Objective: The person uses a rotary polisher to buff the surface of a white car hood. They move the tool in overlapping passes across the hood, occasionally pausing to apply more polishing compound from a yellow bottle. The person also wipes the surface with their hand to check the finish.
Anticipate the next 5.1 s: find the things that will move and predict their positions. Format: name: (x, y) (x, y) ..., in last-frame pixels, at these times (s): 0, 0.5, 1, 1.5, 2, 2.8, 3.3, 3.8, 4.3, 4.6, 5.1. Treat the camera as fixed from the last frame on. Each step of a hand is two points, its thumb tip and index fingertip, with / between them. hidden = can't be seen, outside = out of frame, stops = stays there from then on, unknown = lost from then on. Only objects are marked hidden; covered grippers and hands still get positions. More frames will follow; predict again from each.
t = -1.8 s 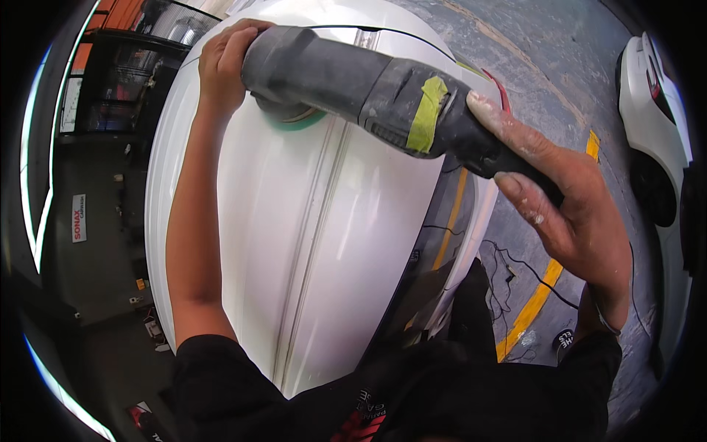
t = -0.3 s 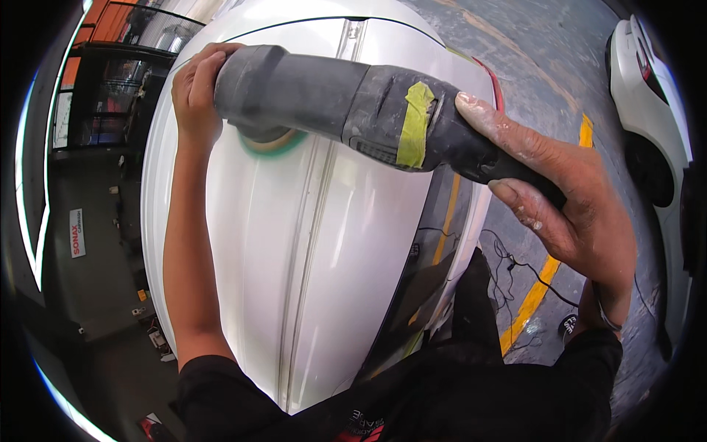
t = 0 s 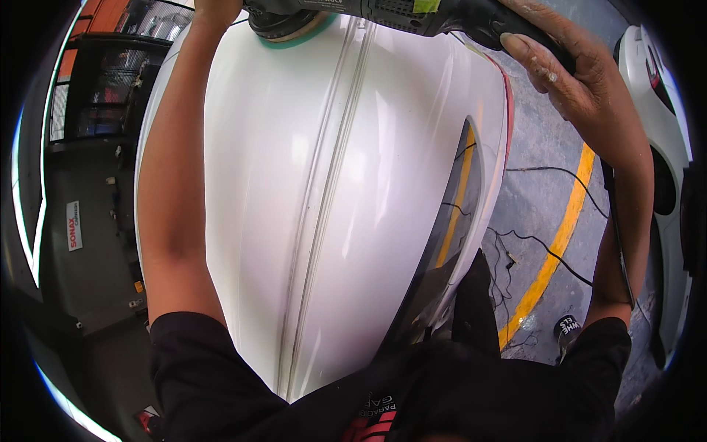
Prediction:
black rotary polisher with green pad: (370, 11) (397, 19) (382, 39) (330, 266) (392, 16) (270, 433) (251, 440) (262, 395) (253, 433) (253, 432) (245, 383)
left hand: outside outside outside (173, 173)/(204, 150) outside (236, 426)/(229, 414) (223, 428)/(216, 422) (206, 390)/(199, 387) (223, 425)/(217, 420) (224, 427)/(217, 420) (240, 418)/(234, 422)
right hand: (518, 55)/outside (541, 82)/(531, 22) (532, 146)/(513, 55) (483, 354)/(452, 302) (542, 98)/(525, 33) outside outside/(272, 437) (372, 430)/(340, 394) outside/(289, 433) outside/(299, 433) (376, 420)/(319, 395)

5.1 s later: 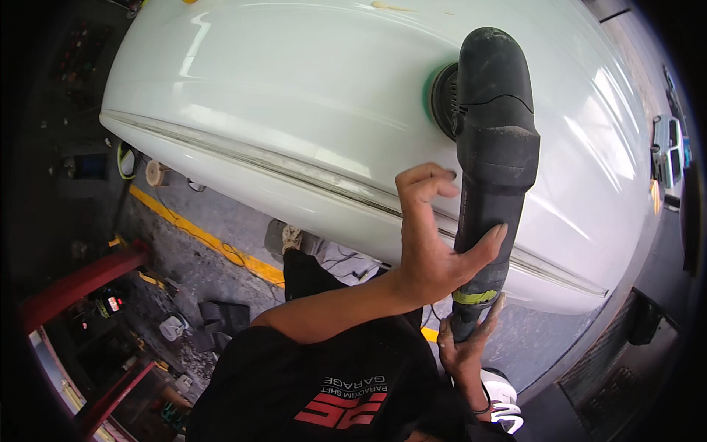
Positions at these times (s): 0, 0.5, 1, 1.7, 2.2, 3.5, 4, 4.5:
black rotary polisher with green pad: (492, 182) (443, 141) (472, 160) (335, 143) (379, 161) (468, 179) (485, 180) (508, 191)
left hand: (499, 221)/(464, 179) (448, 214)/(436, 171) (468, 231)/(458, 185) (346, 194)/(358, 163) (391, 231)/(401, 189) (458, 240)/(459, 206) (475, 249)/(473, 214) (493, 258)/(488, 220)
right hand: (441, 324)/(499, 293) (424, 291)/(487, 253) (422, 294)/(489, 267) (317, 282)/(364, 234) (321, 298)/(370, 260) (340, 299)/(421, 275) (345, 301)/(422, 273) (357, 303)/(443, 284)

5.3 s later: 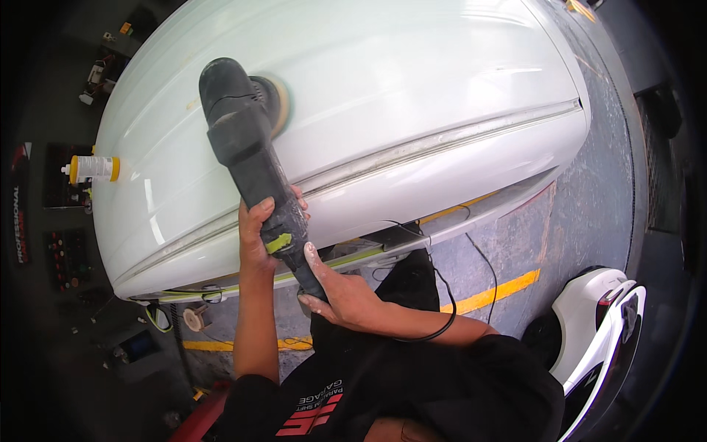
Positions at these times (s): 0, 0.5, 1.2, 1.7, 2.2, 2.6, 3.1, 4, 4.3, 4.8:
black rotary polisher with green pad: (254, 171) (327, 132) (383, 98) (275, 49) (269, 38) (191, 95) (258, 80) (167, 109) (200, 76) (288, 34)
left hand: (267, 199)/(285, 182) (340, 133)/(339, 126) (420, 105)/(388, 99) (313, 47)/(279, 66) (296, 31)/(286, 45) (185, 89)/(141, 104) (244, 53)/(231, 42) (146, 98)/(141, 99) (171, 73)/(160, 73) (251, 31)/(227, 27)
right hand: (314, 302)/(317, 246) (583, 388)/(622, 330) (448, 165)/(479, 75) (340, 86)/(345, 49) (323, 73)/(323, 32) (232, 108)/(223, 76) (303, 124)/(289, 73) (193, 115)/(179, 90) (240, 70)/(213, 45) (346, 43)/(316, 10)

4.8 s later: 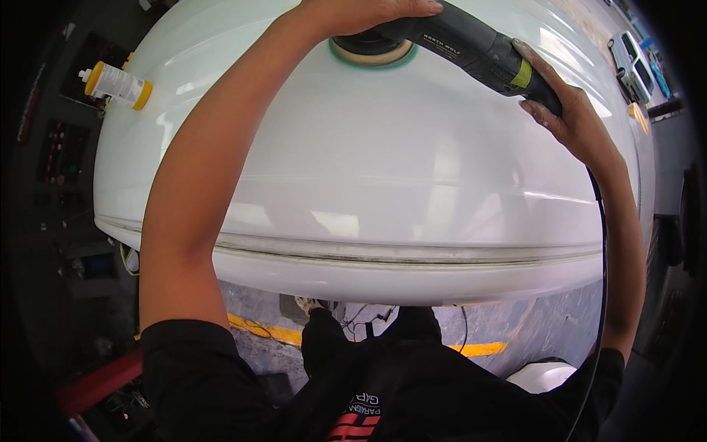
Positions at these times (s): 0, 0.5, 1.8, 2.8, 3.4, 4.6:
black rotary polisher with green pad: (470, 46) (281, 39) (445, 30) outside outside outside
left hand: (431, 10)/outside (233, 15)/(215, 8) (423, 6)/outside outside outside outside
right hand: (524, 105)/(519, 47) (351, 56)/(323, 5) (507, 96)/(506, 39) (387, 0)/outside (282, 9)/outside (453, 16)/outside

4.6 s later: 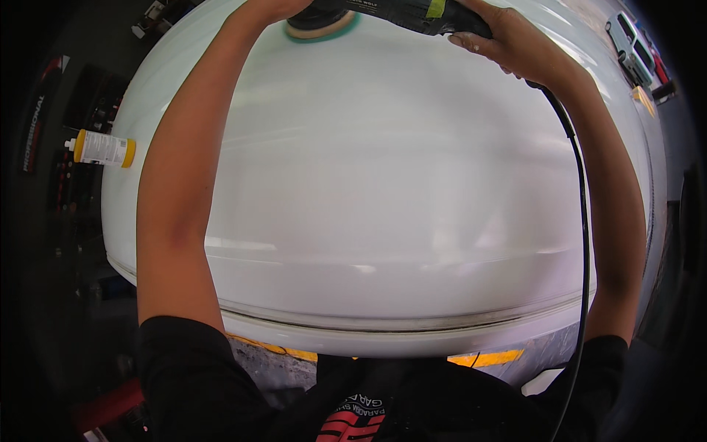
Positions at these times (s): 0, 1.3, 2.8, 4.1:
black rotary polisher with green pad: (398, 11) (218, 35) (180, 43) (515, 22)
left hand: outside (174, 163)/(157, 153) (173, 213)/(164, 178) (177, 218)/(169, 185)
right hand: (457, 38)/outside (266, 56)/(246, 10) (232, 100)/(214, 21) (499, 126)/(554, 62)

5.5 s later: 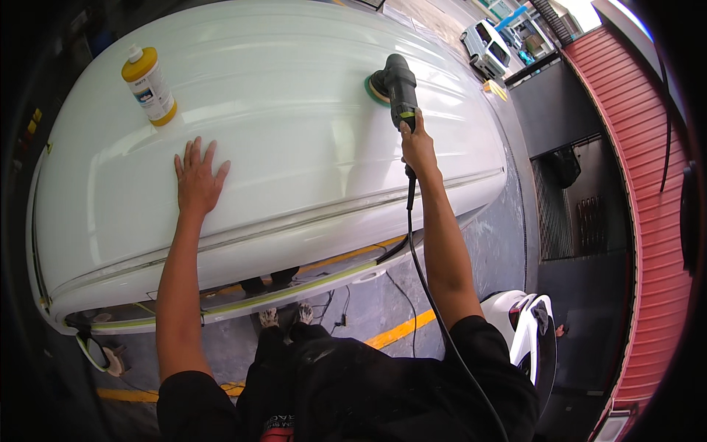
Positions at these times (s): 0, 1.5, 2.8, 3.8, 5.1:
black rotary polisher with green pad: (402, 93) (414, 97) (297, 103) (440, 157) (382, 167)
right hand: (401, 125)/(416, 112) (422, 125)/(435, 112) (309, 166)/(326, 120) (437, 194)/(458, 178) (353, 237)/(391, 196)

